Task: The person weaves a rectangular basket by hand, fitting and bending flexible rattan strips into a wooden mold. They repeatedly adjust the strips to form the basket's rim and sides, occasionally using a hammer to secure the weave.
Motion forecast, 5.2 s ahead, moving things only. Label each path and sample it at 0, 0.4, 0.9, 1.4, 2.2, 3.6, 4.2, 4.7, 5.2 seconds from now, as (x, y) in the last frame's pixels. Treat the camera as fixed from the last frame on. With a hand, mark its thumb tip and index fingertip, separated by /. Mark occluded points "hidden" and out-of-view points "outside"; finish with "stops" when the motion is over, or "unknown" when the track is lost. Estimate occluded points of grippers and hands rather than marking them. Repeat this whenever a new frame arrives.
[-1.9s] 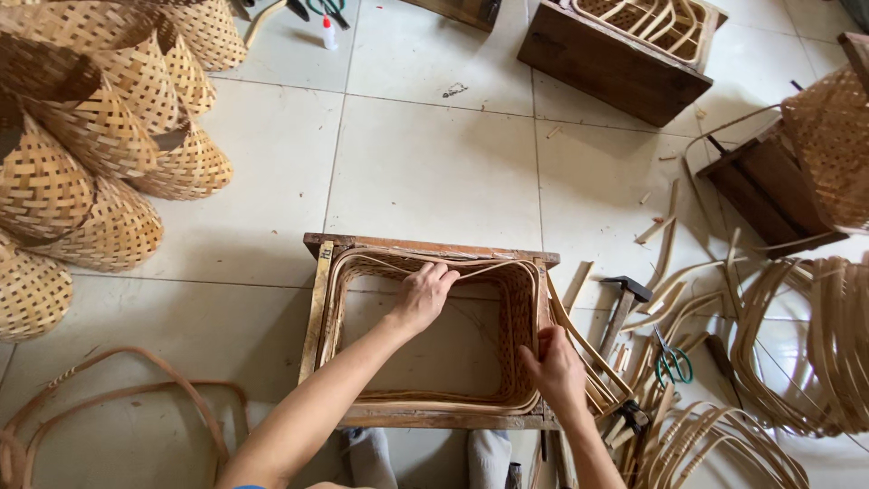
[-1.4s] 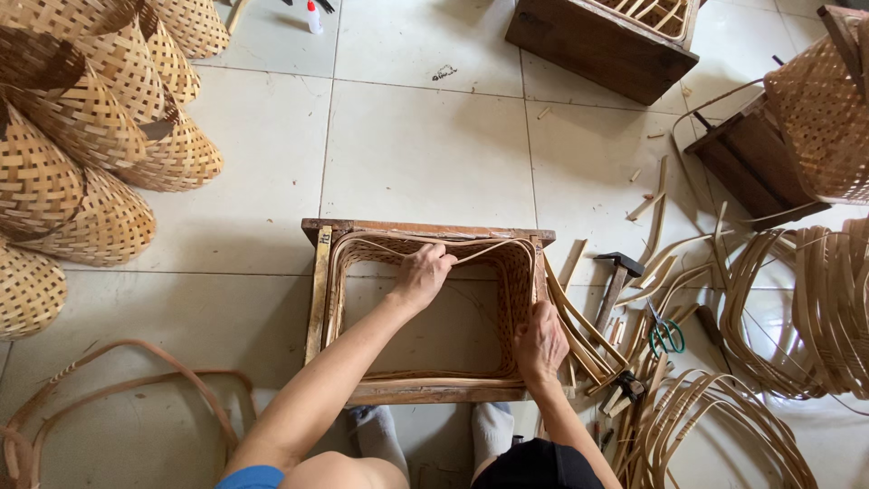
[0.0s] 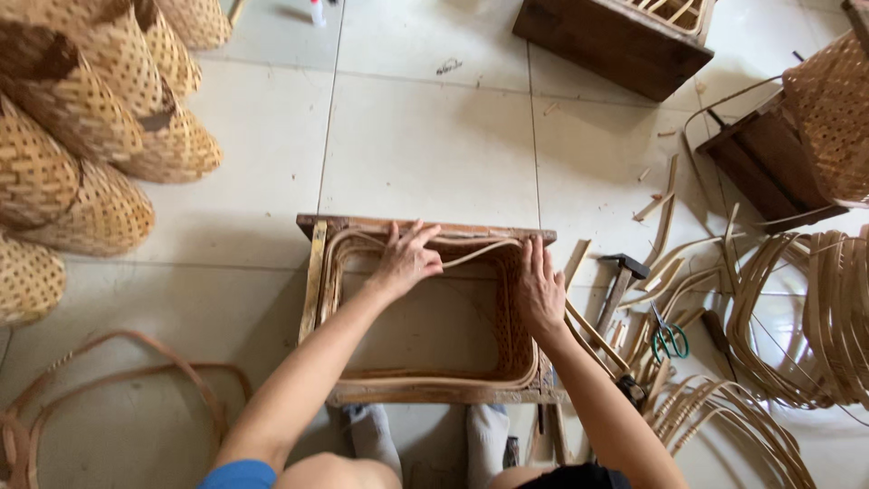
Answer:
rattan rim hoop: (429, 310) (432, 311) (436, 320) (430, 319) (431, 327) (432, 323) (432, 323) (432, 318) (424, 321)
left hand: (441, 273)/(435, 269) (441, 271)/(434, 267) (458, 275)/(445, 220) (456, 275)/(440, 224) (458, 267)/(440, 233) (445, 418)/(440, 373) (438, 421)/(436, 370) (440, 418)/(435, 378) (444, 388)/(441, 347)
right hand: (527, 280)/(532, 238) (454, 384)/(445, 369) (408, 390)/(420, 382) (403, 389)/(413, 383) (402, 377)/(411, 376) (313, 301)/(316, 307) (321, 305)/(325, 305) (317, 299)/(327, 304) (459, 262)/(458, 258)

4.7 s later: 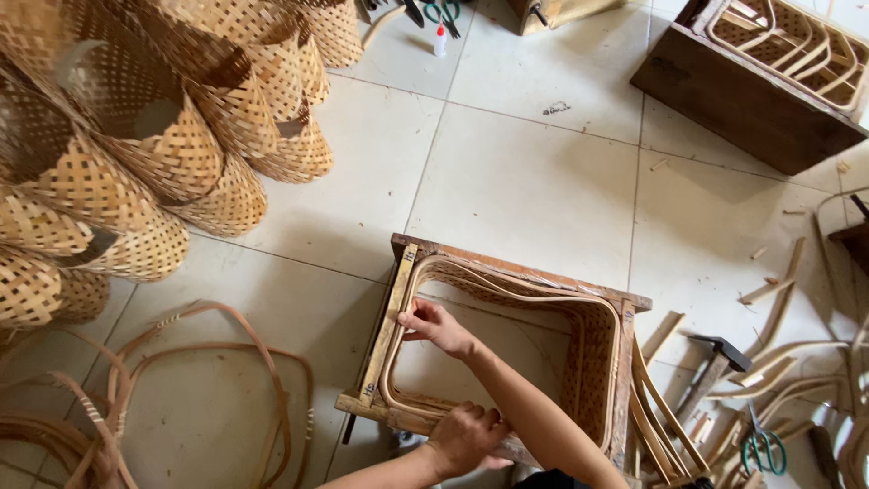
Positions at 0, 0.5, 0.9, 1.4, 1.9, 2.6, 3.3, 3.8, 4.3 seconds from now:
wooden mold with woven basket: (500, 359) (500, 359) (500, 359) (500, 359) (500, 359) (500, 359) (455, 356) (463, 351) (463, 351)
rattan rim hoop: (500, 353) (498, 357) (502, 353) (503, 356) (501, 350) (465, 349) stops
long bamboo brace strip: hidden hidden hidden hidden hidden (654, 402) (665, 375) (495, 315) (501, 320)
left hand: (503, 468)/(505, 425) (522, 444)/(519, 395) (536, 304)/(518, 259) (539, 307)/(518, 267) (536, 299)/(518, 261) (519, 472)/(551, 445) (452, 457)/(461, 460) (552, 377)/(552, 357) (546, 362)/(544, 362)
right hand: (402, 318)/(409, 324) (554, 310)/(551, 306) (475, 417)/(476, 412) (482, 414)/(487, 411) (477, 412)/(483, 410) (693, 459)/(699, 453) (689, 347)/(683, 331) (439, 243)/(451, 239) (444, 257)/(454, 254)

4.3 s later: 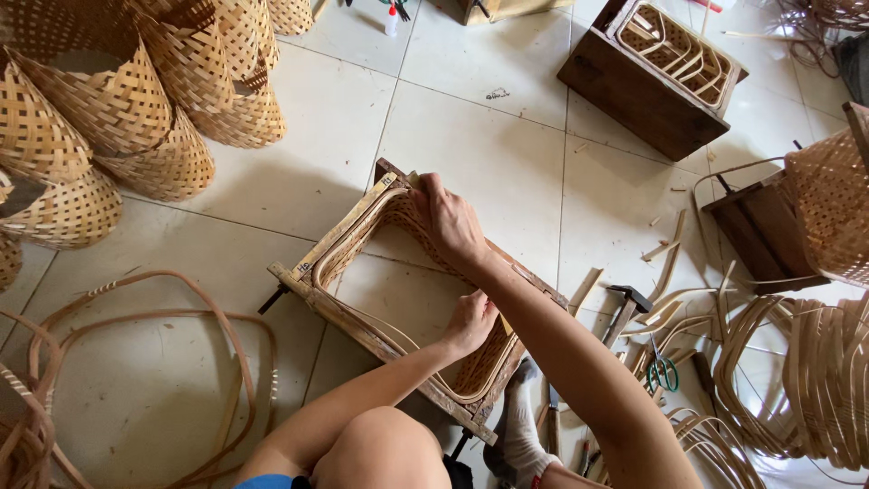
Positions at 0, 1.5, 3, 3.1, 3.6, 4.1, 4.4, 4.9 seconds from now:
long bamboo brace strip: (462, 254) (442, 258) (476, 236) (476, 237) (468, 237) (456, 249) (461, 243) (461, 243)
long bamboo brace strip: hidden hidden hidden hidden hidden hidden (596, 292) (633, 248)
left hand: (498, 295)/(496, 297) (483, 289)/(484, 306) (493, 278)/(490, 279) (492, 279)/(489, 274) (456, 233)/(452, 239) (434, 244)/(435, 250) (454, 280)/(455, 287) (486, 351)/(487, 347)
right hand: (416, 189)/(423, 189) (400, 223)/(401, 214) (493, 251)/(483, 228) (488, 256)/(489, 245) (472, 266)/(479, 278) (463, 280)/(462, 266) (589, 277)/(590, 271) (627, 246)/(629, 247)

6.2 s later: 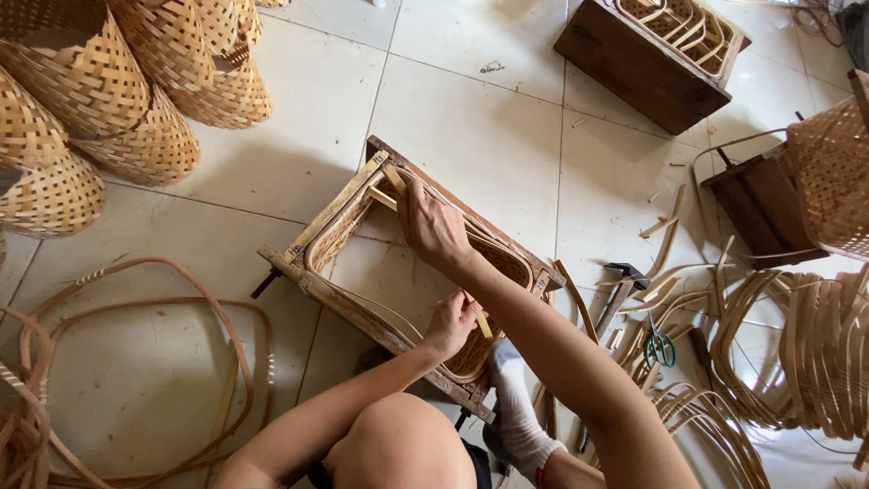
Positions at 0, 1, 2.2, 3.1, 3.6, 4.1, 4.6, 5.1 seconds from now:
wooden mold with woven basket: (414, 272) (414, 272) (453, 251) (457, 273) stops
long bamboo brace strip: (441, 251) (403, 257) (465, 257) stops
hammer with wooden handle: (615, 299) (615, 299) (615, 299) (679, 295) (619, 362) (604, 360) (605, 273) (591, 269)
left hand: (478, 301)/(478, 300) (463, 300)/(464, 296) (434, 341)/(446, 298) (472, 363)/(470, 319) (475, 369)/(470, 325) (470, 370)/(468, 327) (492, 240)/(481, 199) (490, 237)/(472, 207)
right hand: (400, 200)/(410, 198) (377, 236)/(370, 220) (534, 323)/(524, 320) (654, 300)/(670, 304) (583, 351)/(550, 324) (569, 359)/(532, 331) (583, 271)/(585, 239) (572, 270)/(578, 237)

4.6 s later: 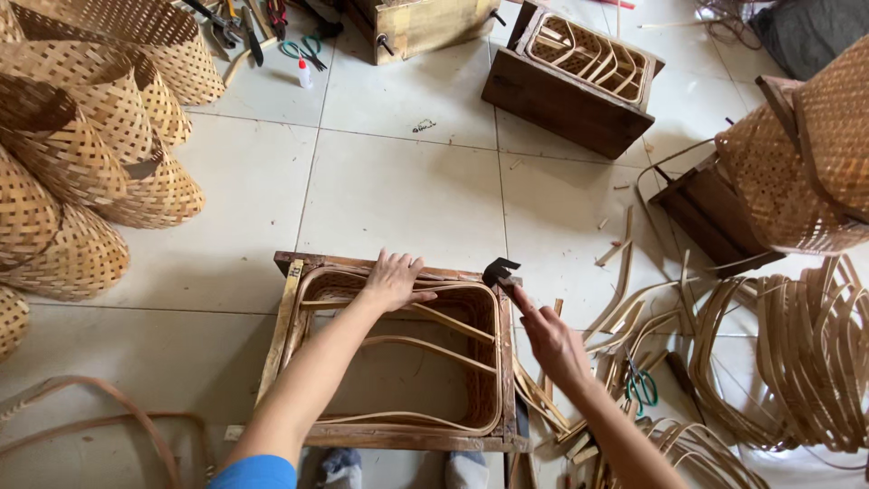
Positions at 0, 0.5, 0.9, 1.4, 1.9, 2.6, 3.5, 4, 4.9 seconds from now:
hammer with wooden handle: (536, 323) (514, 314) (349, 267) (369, 264) (590, 330) (574, 379) stops
short bamboo brace strip: hidden hidden hidden hidden hidden (518, 360) (473, 352) (474, 360) (475, 360)
left hand: (436, 297)/(420, 257) (437, 292)/(417, 264) (429, 283)/(427, 259) (417, 287)/(427, 258) (437, 448)/(435, 401) (436, 443)/(428, 399) (440, 442)/(430, 409) (429, 279)/(436, 270) (433, 291)/(435, 279)
right hand: (524, 319)/(517, 288) (514, 318)/(512, 285) (385, 270)/(338, 251) (402, 267)/(362, 243) (579, 343)/(594, 337) (508, 330)/(509, 322) (486, 272)/(476, 285) (469, 289)/(472, 296) (460, 293)/(466, 294)

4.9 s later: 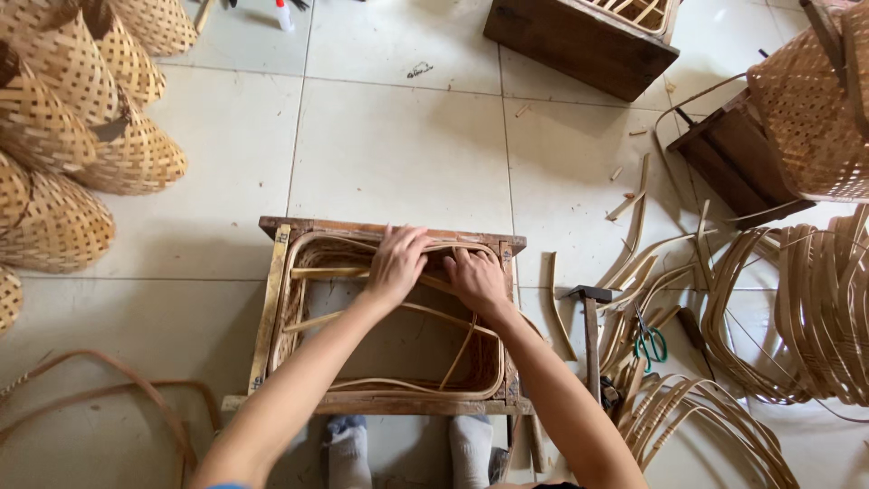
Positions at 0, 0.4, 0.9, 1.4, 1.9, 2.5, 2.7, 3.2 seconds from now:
short bamboo brace strip: (554, 307) (553, 282) (554, 237) (431, 324) (433, 327) (443, 320) (439, 317) (434, 314)
left hand: (425, 255)/(428, 242) (404, 421)/(392, 372) (404, 415)/(385, 368) (401, 419)/(380, 386) (399, 409)/(383, 371) (404, 243)/(405, 234) (401, 238)/(406, 236) (386, 247)/(395, 239)
right hand: (455, 256)/(463, 257) (538, 273)/(559, 257) (544, 197)/(550, 199) (451, 249)/(443, 260) (440, 259)/(442, 261) (433, 264)/(442, 264) (431, 264)/(436, 266) (468, 252)/(462, 245)

